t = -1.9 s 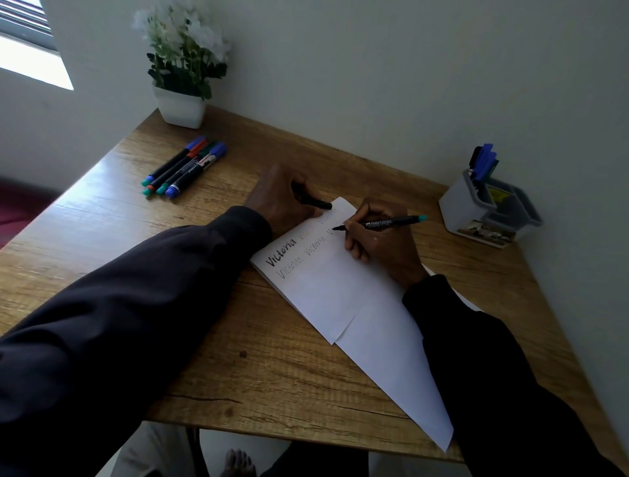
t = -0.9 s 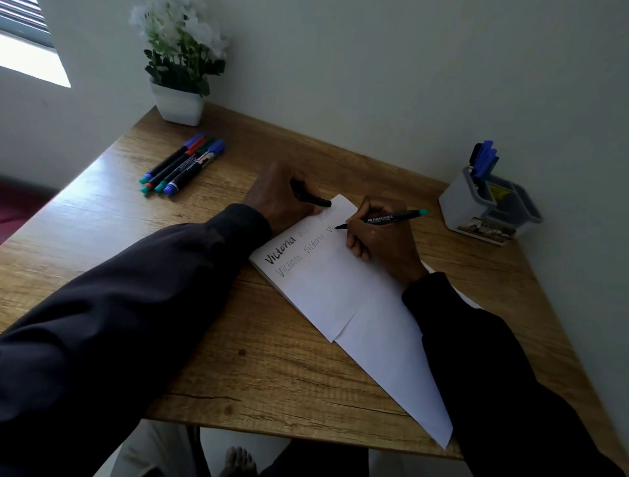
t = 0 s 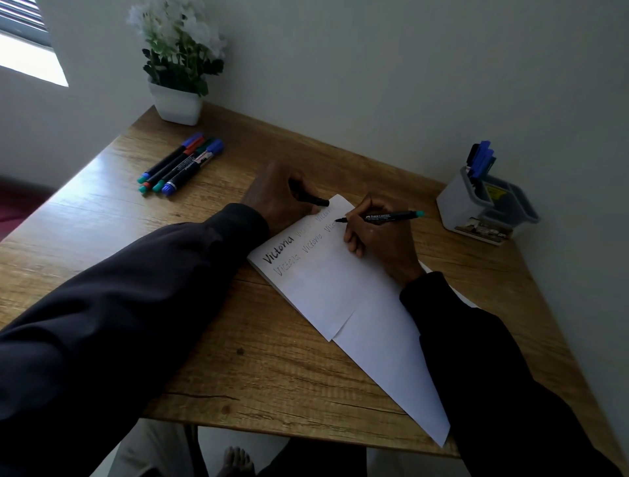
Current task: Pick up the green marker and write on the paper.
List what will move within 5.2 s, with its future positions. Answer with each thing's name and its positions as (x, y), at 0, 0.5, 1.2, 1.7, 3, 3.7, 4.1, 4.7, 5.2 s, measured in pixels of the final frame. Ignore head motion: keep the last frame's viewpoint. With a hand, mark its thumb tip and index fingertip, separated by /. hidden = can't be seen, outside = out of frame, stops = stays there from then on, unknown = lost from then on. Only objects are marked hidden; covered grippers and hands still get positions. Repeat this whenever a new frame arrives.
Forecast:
thin black marker with green end: (380, 217) (381, 217) (382, 214) (381, 213) (410, 207) (428, 212) (419, 232) (434, 229) (419, 258)
black marker cap: (314, 201) (314, 200) (314, 200) (315, 200) (315, 200) (316, 200) (316, 203) (322, 192) (327, 223)
left hand: (318, 208)/(315, 199) (318, 207)/(315, 197) (318, 208)/(315, 198) (318, 209)/(314, 198) (318, 210)/(313, 200) (317, 208)/(316, 199) (321, 211)/(312, 204) (324, 195)/(330, 189) (325, 225)/(338, 217)
right hand: (348, 212)/(350, 222) (348, 213)/(351, 222) (352, 209)/(354, 219) (351, 210)/(353, 218) (379, 197)/(378, 204) (397, 200)/(390, 199) (388, 221)/(387, 212) (411, 206)/(390, 205) (406, 239)/(384, 234)

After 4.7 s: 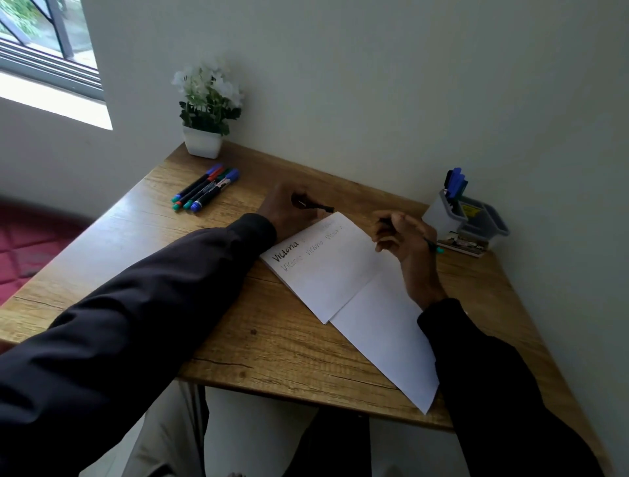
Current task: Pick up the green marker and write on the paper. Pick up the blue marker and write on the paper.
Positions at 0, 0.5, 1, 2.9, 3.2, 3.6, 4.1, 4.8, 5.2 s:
thin black marker with green end: (412, 235) (395, 251) (390, 255) (468, 191) (458, 202) stops
black marker cap: (320, 208) (322, 226) (323, 233) (480, 171) (466, 185) stops
blue marker cap: (232, 175) (232, 175) (232, 175) (232, 175) (232, 175) (232, 175) (232, 175) (232, 175) (242, 183)
left hand: (322, 211)/(327, 206) (322, 231)/(333, 224) (322, 240)/(332, 231) (270, 207)/(270, 209) (281, 206)/(282, 204) (280, 208)/(282, 204) (262, 211)/(265, 210) (197, 206)/(201, 209) (197, 205)/(202, 206)
right hand: (393, 217)/(377, 218) (386, 239)/(369, 237) (377, 242)/(372, 244) (463, 196)/(466, 201) (456, 210)/(464, 206) (466, 201)/(468, 197) (367, 223)/(369, 220) (251, 198)/(252, 191) (234, 201)/(212, 181)

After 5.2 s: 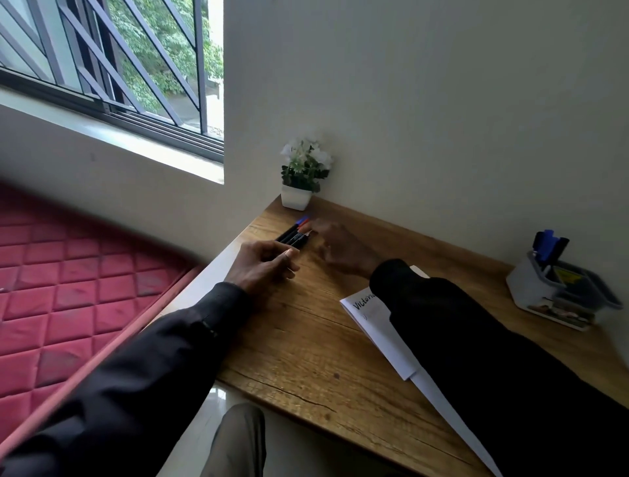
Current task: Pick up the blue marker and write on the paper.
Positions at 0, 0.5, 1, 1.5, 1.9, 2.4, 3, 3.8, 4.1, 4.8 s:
thick blue marker: (302, 239) (344, 245) (410, 246) (570, 247) (484, 280) (444, 301) (423, 316) (419, 322) stops
blue marker cap: (327, 234) (340, 244) (355, 256) (284, 259) (324, 256) (335, 259) hidden hidden (338, 264) (353, 274)
left hand: (294, 252)/(296, 253) (295, 251)/(297, 246) (371, 267)/(375, 251) (299, 262)/(300, 267) (342, 260)/(340, 257) (348, 264)/(345, 254) (365, 294)/(369, 271) (365, 295)/(365, 269) (350, 277)/(356, 260) (356, 282)/(355, 270)
right hand: (320, 249)/(303, 231) (344, 247)/(339, 241) (402, 240)/(400, 240) (532, 228)/(518, 233) (451, 273)/(438, 271) (412, 298)/(407, 297) (393, 313)/(388, 312) (387, 318)/(390, 318) (389, 319)/(391, 321) (387, 319)/(391, 323)

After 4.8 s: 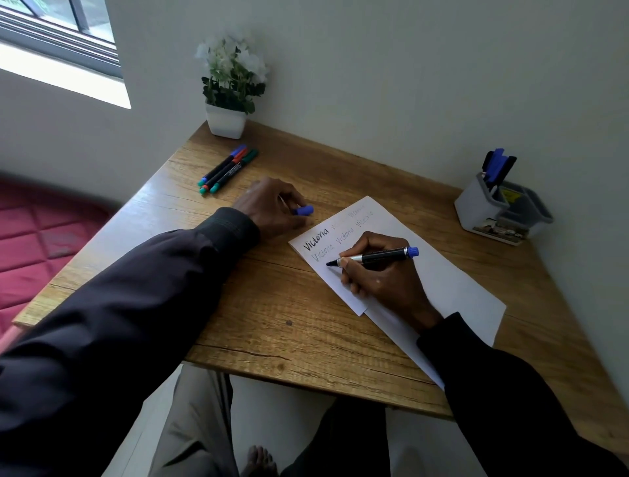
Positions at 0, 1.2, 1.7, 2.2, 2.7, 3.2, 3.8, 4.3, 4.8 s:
thick blue marker: (374, 258) (372, 258) (382, 257) (382, 255) (386, 255) (386, 255) stops
right hand: (342, 255)/(347, 259) (342, 255)/(346, 259) (350, 257)/(356, 265) (352, 251)/(358, 259) (354, 252)/(360, 261) (354, 252)/(362, 260) (355, 250)/(362, 259) (357, 247)/(360, 255) (360, 245)/(363, 254)

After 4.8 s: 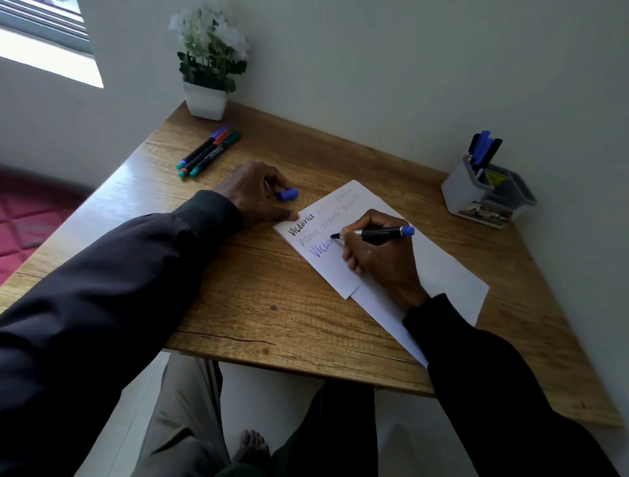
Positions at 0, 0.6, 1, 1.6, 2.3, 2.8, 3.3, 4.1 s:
thick blue marker: (374, 234) (376, 231) (375, 231) (390, 225) (409, 218) (398, 226) (369, 223) (409, 197)
blue marker cap: (288, 195) (288, 195) (288, 195) (287, 195) (289, 190) (304, 197) (316, 205) (360, 179)
left hand: (297, 212)/(292, 189) (297, 212)/(292, 189) (296, 212)/(292, 189) (298, 211)/(292, 188) (292, 192)/(289, 187) (300, 204)/(306, 192) (311, 212)/(322, 197) (362, 174)/(371, 171)
right hand: (345, 229)/(349, 238) (348, 226)/(350, 235) (348, 226)/(350, 235) (361, 218)/(360, 226) (383, 205)/(378, 210) (390, 213)/(365, 210) (353, 215)/(350, 211) (393, 180)/(380, 187)

